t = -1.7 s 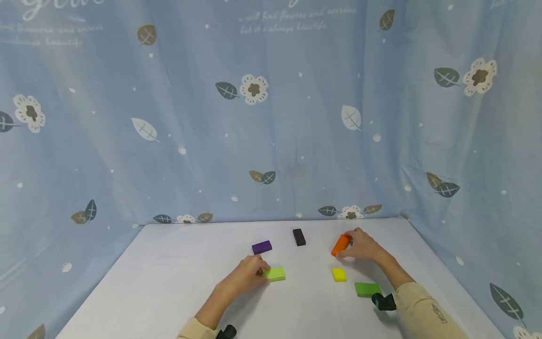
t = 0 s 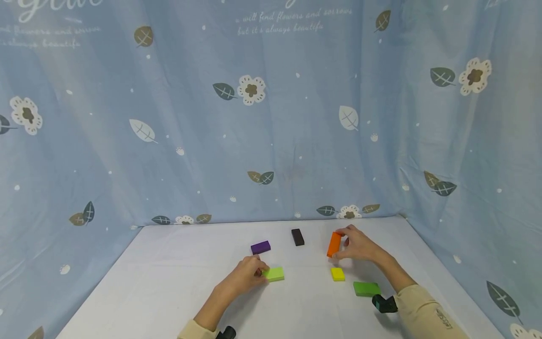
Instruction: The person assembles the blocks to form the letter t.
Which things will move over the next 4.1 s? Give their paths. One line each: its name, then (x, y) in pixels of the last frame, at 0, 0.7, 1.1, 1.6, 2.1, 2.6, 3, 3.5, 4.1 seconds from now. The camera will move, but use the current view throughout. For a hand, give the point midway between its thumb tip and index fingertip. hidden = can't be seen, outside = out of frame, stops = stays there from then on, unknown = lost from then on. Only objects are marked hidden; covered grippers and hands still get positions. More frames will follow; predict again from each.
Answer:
orange block: (335, 245) (328, 245) (324, 246) (320, 248) (317, 250) (313, 256) (310, 260) (304, 265) (299, 267)
right hand: (332, 248) (327, 247) (323, 248) (318, 250) (315, 253) (310, 257) (306, 262) (301, 268) (295, 270)

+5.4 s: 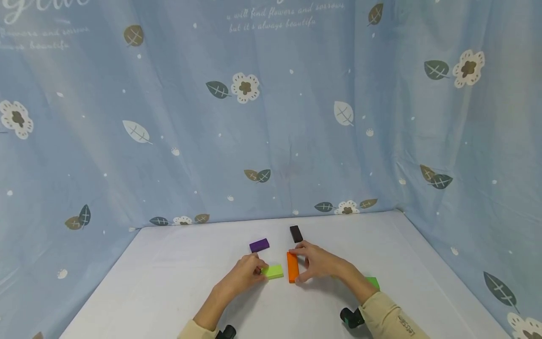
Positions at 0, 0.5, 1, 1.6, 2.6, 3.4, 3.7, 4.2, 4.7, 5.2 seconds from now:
light green block: (273, 272) (272, 272) (273, 272) (272, 272) (272, 273) (273, 263) (272, 258) (273, 252) (279, 247) (279, 247)
left hand: (265, 278) (264, 277) (265, 277) (265, 277) (264, 276) (265, 267) (264, 263) (266, 255) (271, 251) (272, 250)

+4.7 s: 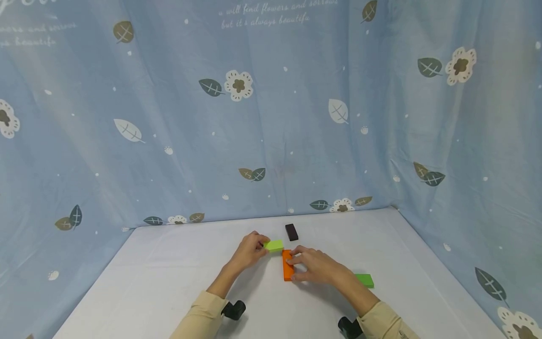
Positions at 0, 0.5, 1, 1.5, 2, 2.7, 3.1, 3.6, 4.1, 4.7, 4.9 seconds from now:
left hand: (266, 249) (267, 249) (269, 250) (270, 251) (270, 251) (268, 252) (268, 251) (276, 255) (287, 270) stops

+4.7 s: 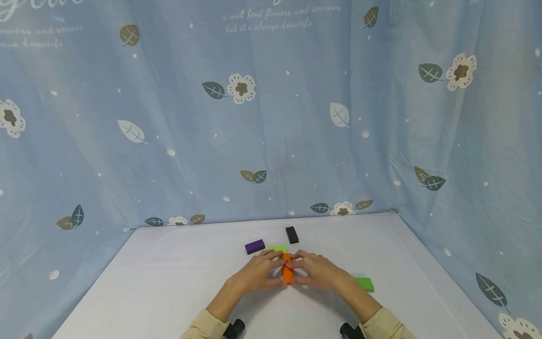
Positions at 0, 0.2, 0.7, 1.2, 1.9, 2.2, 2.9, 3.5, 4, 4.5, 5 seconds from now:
right hand: (287, 278) (287, 279) (287, 277) (288, 274) (290, 257) (290, 251) (278, 240) (271, 238) (263, 241) (260, 243) (259, 244)

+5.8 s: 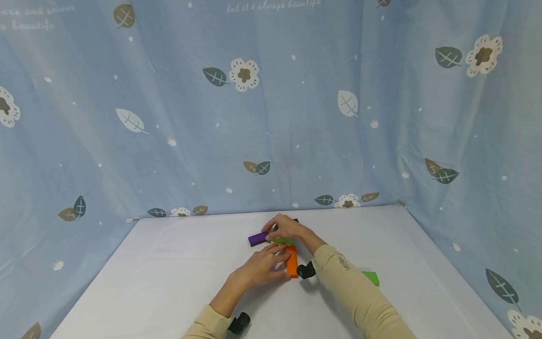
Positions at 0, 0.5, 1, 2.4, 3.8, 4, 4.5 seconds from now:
purple block: (258, 238) (258, 239) (259, 237) (267, 234) (280, 233) (283, 232) (291, 232)
right hand: (262, 238) (262, 238) (263, 237) (271, 235) (285, 233) (288, 232) (296, 232)

